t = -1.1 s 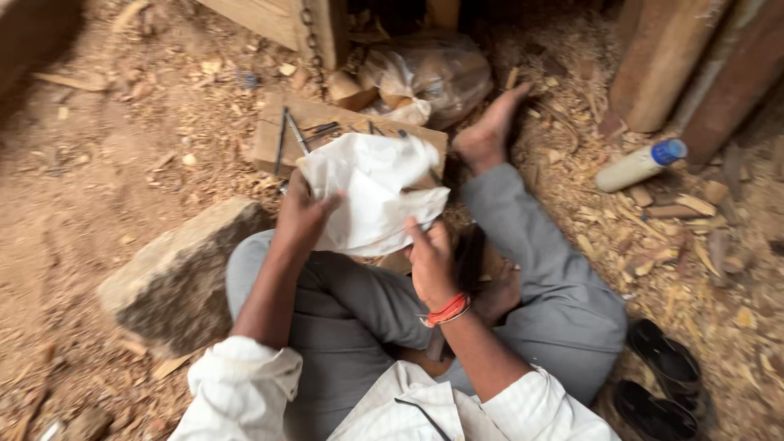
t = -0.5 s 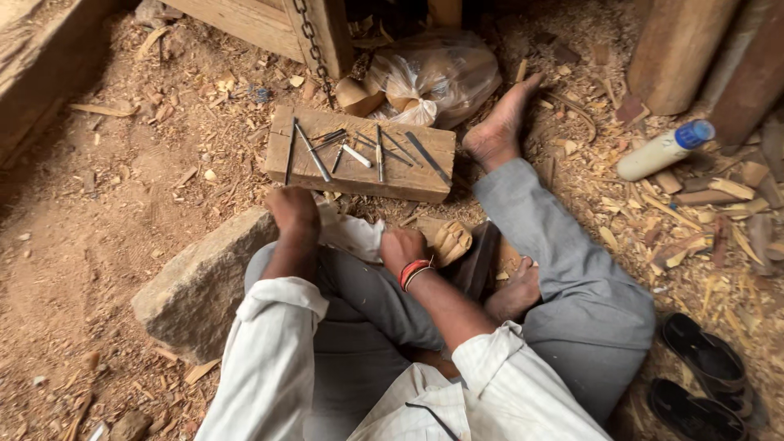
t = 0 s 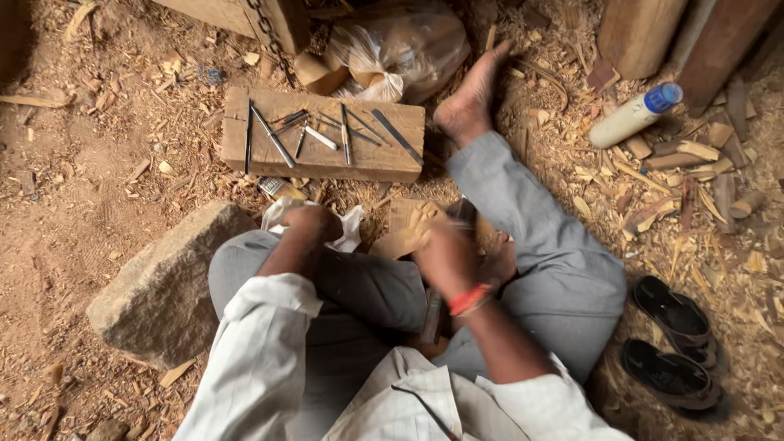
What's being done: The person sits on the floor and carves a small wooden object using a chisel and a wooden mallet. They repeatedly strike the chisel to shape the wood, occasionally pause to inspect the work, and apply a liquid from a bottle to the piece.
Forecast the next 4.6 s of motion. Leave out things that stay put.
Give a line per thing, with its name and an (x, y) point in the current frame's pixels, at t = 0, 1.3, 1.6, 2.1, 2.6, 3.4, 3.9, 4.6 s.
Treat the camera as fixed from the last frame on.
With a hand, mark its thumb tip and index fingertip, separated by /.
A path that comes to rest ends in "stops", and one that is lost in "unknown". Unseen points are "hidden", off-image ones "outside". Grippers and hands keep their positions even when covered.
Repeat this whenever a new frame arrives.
dark wooden mallet stick: (446, 272) (455, 253) (470, 246) (452, 248) (459, 253) (470, 238) (498, 200) (501, 183)
thin chisel with pale middle: (345, 135) (386, 141) (389, 165) (350, 145) (364, 159) (364, 159) (364, 159) hidden
round steel chisel: (273, 136) (273, 136) (273, 136) (273, 136) (273, 136) (273, 197) (456, 171) (456, 182)
left hand: (327, 221)/(320, 220) (378, 155)/(375, 161) (388, 175)/(385, 179) (362, 170)/(352, 158) (271, 168)/(264, 176) (271, 183)/(280, 173) (443, 198)/(440, 191) (443, 194)/(445, 189)
right hand: (412, 247)/(423, 240) (435, 265)/(474, 240) (459, 248)/(469, 248) (449, 257)/(459, 247) (455, 260)/(465, 250) (472, 248)/(471, 255) (516, 266)/(521, 235) (524, 223)/(550, 184)

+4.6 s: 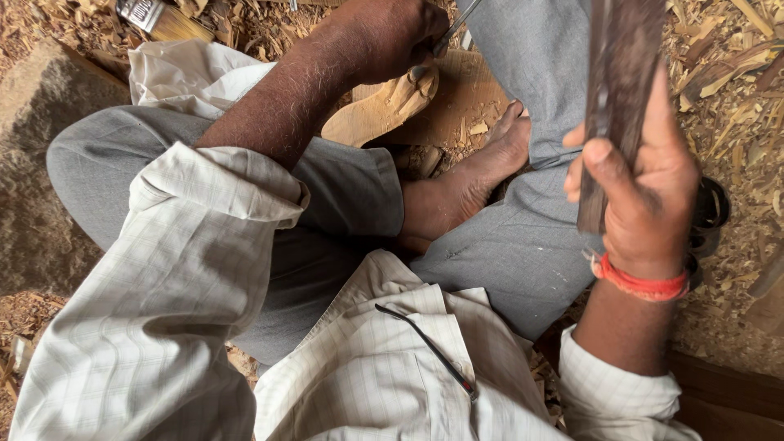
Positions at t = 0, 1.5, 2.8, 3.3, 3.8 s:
dark wooden mallet stick: (616, 98) (592, 82) (567, 90) (552, 93) (567, 112)
left hand: (430, 52)/(433, 40) (431, 61)/(430, 52) (432, 50)/(424, 30) (439, 43)/(445, 14) (430, 27)/(419, 38)
right hand: (588, 140)/(643, 58) (546, 141)/(616, 57) (554, 144)/(609, 84) (533, 143)/(590, 83) (546, 159)/(595, 108)

